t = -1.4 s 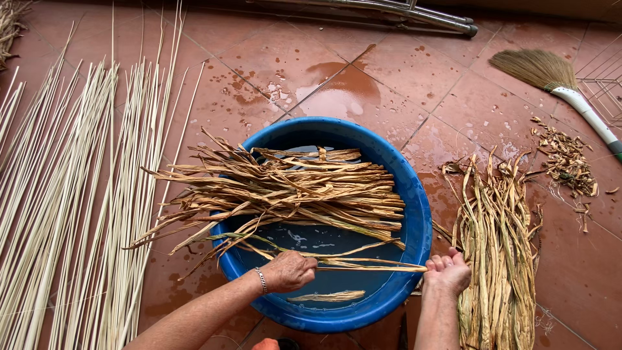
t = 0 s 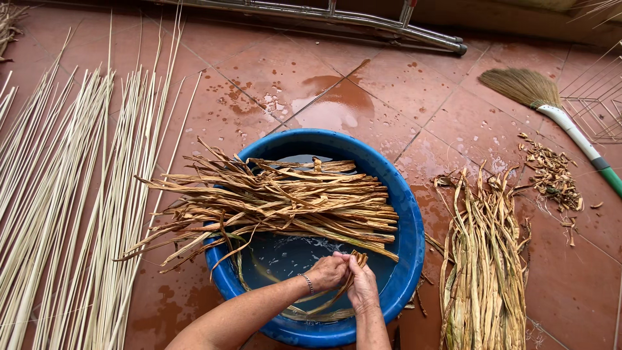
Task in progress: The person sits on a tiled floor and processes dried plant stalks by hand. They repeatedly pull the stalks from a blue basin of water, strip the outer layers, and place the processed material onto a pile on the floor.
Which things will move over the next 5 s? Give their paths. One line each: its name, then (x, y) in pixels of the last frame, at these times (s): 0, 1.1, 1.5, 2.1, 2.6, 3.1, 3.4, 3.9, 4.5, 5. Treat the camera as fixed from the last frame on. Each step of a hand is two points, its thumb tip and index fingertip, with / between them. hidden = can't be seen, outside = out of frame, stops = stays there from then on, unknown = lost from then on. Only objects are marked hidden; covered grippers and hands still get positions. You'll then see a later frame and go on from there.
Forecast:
small bunch of wet plant stalks: (332, 295) (360, 275) (323, 294) (327, 295) (325, 302) (328, 273) (353, 276) (398, 277) (383, 270) (326, 292)
left hand: (346, 264)/(345, 270) (270, 262)/(268, 261) (316, 236)/(320, 226) (284, 289)/(288, 282) (345, 260)/(343, 265) (342, 268)/(334, 275) (342, 282)/(334, 283) (307, 281)/(304, 283) (267, 262)/(265, 263) (302, 251)/(305, 248)
right hand: (353, 254)/(345, 255) (460, 265)/(453, 262) (355, 258)/(356, 260) (359, 255)/(357, 254) (350, 251)/(342, 251) (384, 253)/(377, 251) (445, 254)/(440, 253) (525, 285)/(523, 281) (479, 245)/(472, 246) (361, 259)/(358, 259)

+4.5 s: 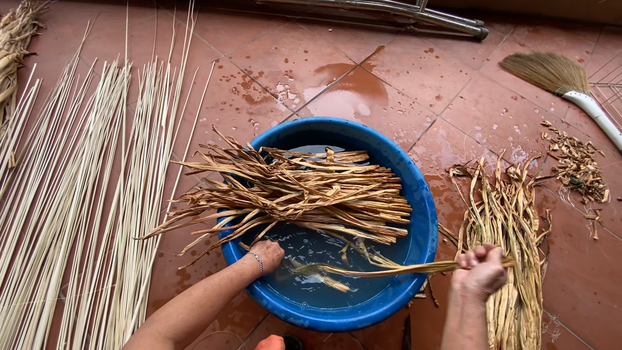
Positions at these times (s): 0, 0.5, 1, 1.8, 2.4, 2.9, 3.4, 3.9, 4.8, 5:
small bunch of wet plant stalks: (394, 270) (335, 290) (334, 292) (328, 290) (383, 270) (327, 276) (328, 294) (322, 299) (321, 294) (320, 302)
left hand: (276, 258)/(274, 259) (311, 249)/(315, 246) (334, 264)/(331, 267) (363, 271)/(349, 282) (309, 281)/(304, 285) (300, 258)/(299, 260) (323, 301)/(308, 298) (330, 207)/(336, 192) (307, 249)/(318, 237) (334, 257)/(334, 251)
right hand: (495, 249)/(488, 249) (371, 258)/(367, 258) (378, 254)/(374, 255) (378, 256)/(371, 257) (489, 270)/(486, 268) (373, 252)/(368, 250) (377, 255)/(372, 259) (371, 254)/(372, 259) (378, 257)/(374, 258) (368, 258)/(366, 258)

